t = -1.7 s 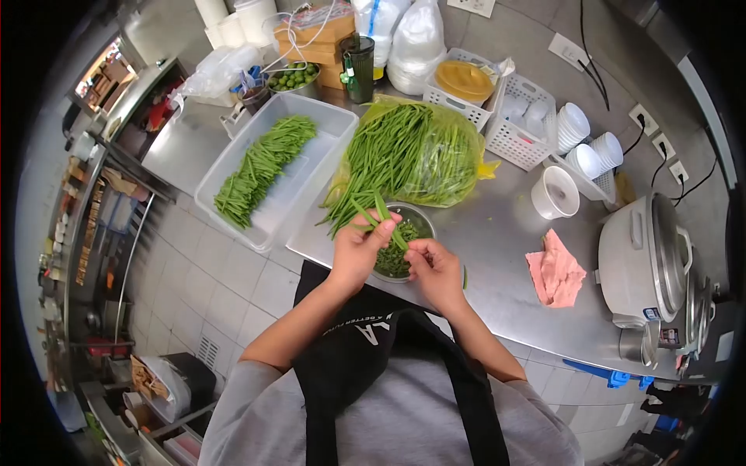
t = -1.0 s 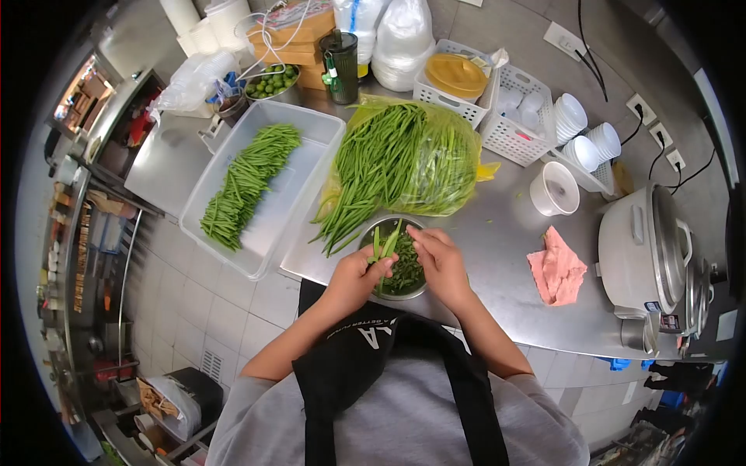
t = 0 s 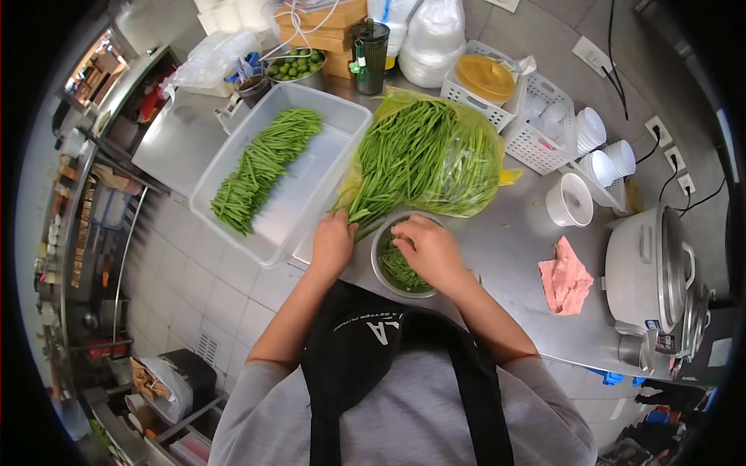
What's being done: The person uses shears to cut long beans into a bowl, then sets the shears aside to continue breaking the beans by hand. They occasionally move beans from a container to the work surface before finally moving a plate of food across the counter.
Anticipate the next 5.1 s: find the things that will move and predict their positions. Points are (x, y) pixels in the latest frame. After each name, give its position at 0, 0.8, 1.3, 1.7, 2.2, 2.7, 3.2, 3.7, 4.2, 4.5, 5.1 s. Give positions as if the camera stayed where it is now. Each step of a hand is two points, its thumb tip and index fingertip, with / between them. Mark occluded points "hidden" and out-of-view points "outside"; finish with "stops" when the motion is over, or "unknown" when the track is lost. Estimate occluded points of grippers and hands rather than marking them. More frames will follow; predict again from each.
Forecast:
bunch of green beans: (345, 221) (394, 245) (385, 232) (385, 266) (351, 264) (382, 240) (406, 254) (393, 229) (381, 231) (412, 310) (347, 249)
left hand: (353, 226)/(343, 220) (398, 259)/(390, 249) (400, 236)/(397, 236) (391, 267)/(399, 272) (356, 256)/(363, 260) (382, 227)/(393, 226) (413, 252)/(419, 252) (394, 216)/(397, 210) (388, 224)/(388, 216) (413, 306)/(420, 302) (344, 236)/(349, 232)
right hand: (401, 241)/(400, 237) (424, 244)/(424, 233) (423, 252)/(422, 247) (411, 234)/(412, 230) (371, 192)/(367, 189) (409, 262)/(416, 259) (439, 250)/(435, 234) (433, 247)/(430, 239) (418, 257)/(416, 254) (405, 241)/(405, 241) (367, 197)/(362, 194)

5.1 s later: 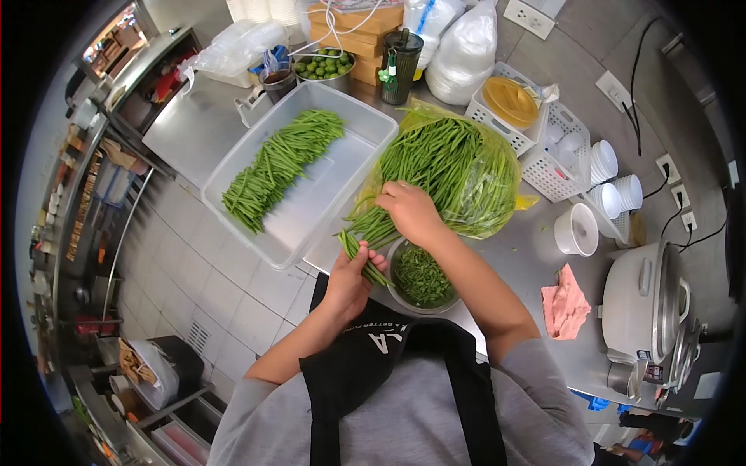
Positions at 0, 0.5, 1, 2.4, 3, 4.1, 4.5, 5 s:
bunch of green beans: (362, 260) (415, 263) (434, 273) (364, 266) (403, 243) (423, 242) (431, 266) (254, 180)
left hand: (362, 246)/(366, 243) (418, 258)/(423, 255) (439, 275)/(439, 270) (363, 249)/(365, 249) (402, 236)/(410, 237) (427, 237)/(434, 240) (436, 270)/(438, 267) (248, 165)/(255, 163)
right hand: (388, 209)/(383, 206) (439, 276)/(433, 261) (456, 248)/(452, 246) (384, 207)/(378, 201) (421, 260)/(423, 253) (449, 274)/(446, 263) (454, 262)/(447, 262) (457, 263)/(454, 265)

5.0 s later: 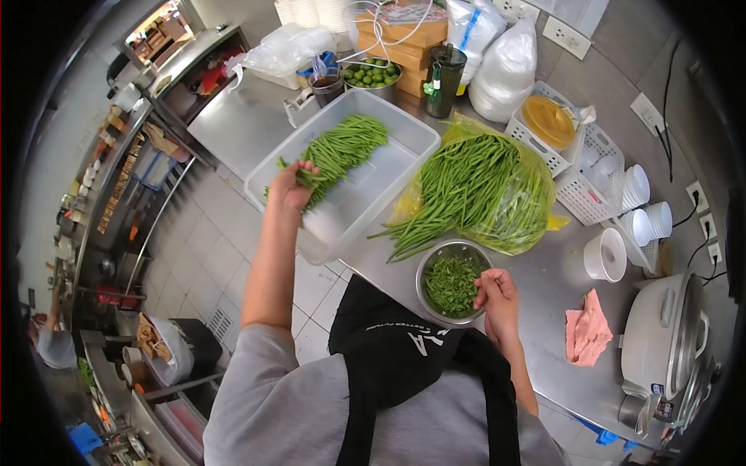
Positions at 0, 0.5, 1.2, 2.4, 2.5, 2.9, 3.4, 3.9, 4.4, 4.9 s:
bunch of green beans: (298, 177) (325, 224) (319, 239) (326, 235) stops
small handful of green beans: hidden hidden hidden hidden hidden (453, 267) (456, 251) (461, 258) hidden hidden
left hand: (293, 162)/(300, 162) (319, 213)/(325, 214) (328, 218)/(334, 215) (413, 216)/(408, 213) (410, 218)/(408, 215) (449, 275)/(452, 269) (458, 243)/(464, 247) (462, 256)/(470, 255) (426, 221)/(433, 216) (427, 219)/(418, 213)
right hand: (486, 275)/(483, 277) (487, 272)/(485, 274) (483, 281)/(489, 281) (482, 283)/(484, 281) (485, 280)/(486, 271) (472, 287)/(471, 265) (499, 268)/(497, 262) (474, 279)/(470, 279) (477, 282)/(483, 290) (474, 285)/(479, 285)

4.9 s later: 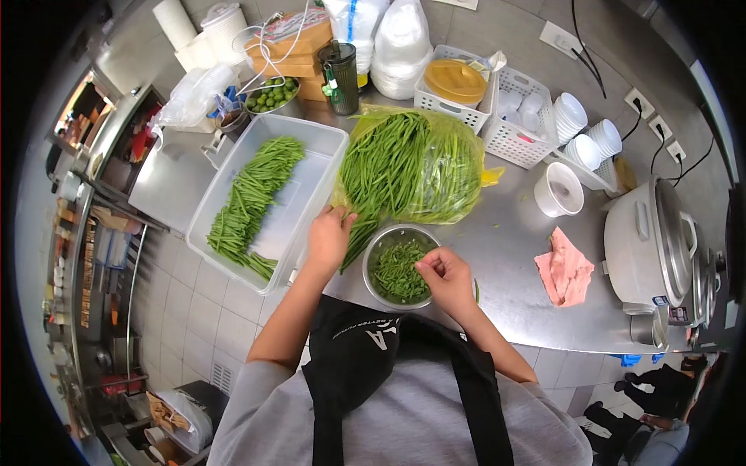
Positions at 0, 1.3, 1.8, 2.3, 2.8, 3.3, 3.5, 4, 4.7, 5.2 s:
small handful of green beans: hidden (414, 259) (382, 242) (424, 289) (349, 221) (387, 256) (387, 253) (384, 253) (346, 223) (390, 257)
left hand: (354, 217)/(345, 214) (408, 268)/(404, 271) (378, 233)/(396, 247) (412, 288)/(414, 284) (359, 224)/(352, 218) (397, 261)/(387, 256) (398, 259)/(388, 252) (398, 255)/(392, 252) (351, 224)/(342, 219) (385, 262)/(385, 251)
right hand: (418, 266)/(423, 264) (431, 255)/(429, 249) (417, 264)/(414, 255) (422, 258)/(420, 252) (419, 269)/(417, 256) (418, 256)/(416, 247) (435, 240)/(429, 239) (413, 264)/(412, 261) (416, 266)/(420, 258) (421, 262)/(408, 243)

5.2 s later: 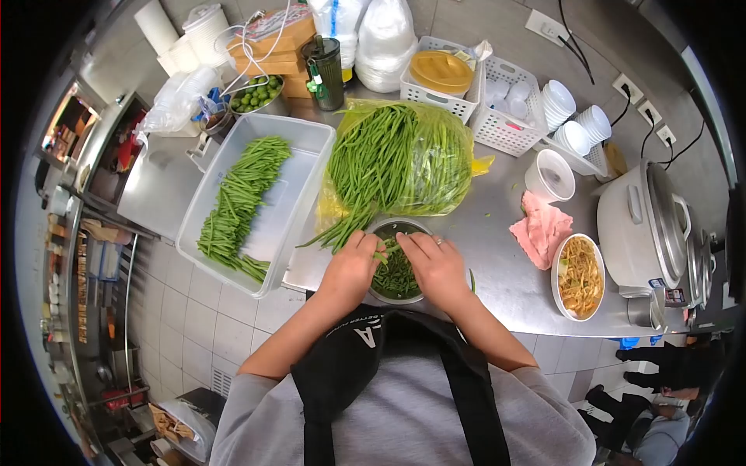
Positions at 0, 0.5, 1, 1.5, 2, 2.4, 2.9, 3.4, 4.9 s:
small handful of green beans: (384, 252) (376, 243) (393, 301) (366, 270) (346, 245) (381, 254) (399, 252) (380, 250) hidden
left hand: (379, 257)/(378, 246) (384, 245)/(379, 242) (404, 296)/(403, 288) (324, 232)/(317, 226) (351, 248)/(343, 237) (382, 266)/(375, 254) (406, 265)/(397, 255) (385, 248)/(382, 243) (298, 234)/(301, 226)
right hand: (416, 256)/(402, 236) (422, 239)/(418, 227) (414, 250)/(406, 252) (412, 264)/(412, 247) (408, 261)/(395, 239) (404, 255)/(398, 244) (428, 235)/(422, 229) (410, 260)/(406, 256) (506, 279)/(495, 279)

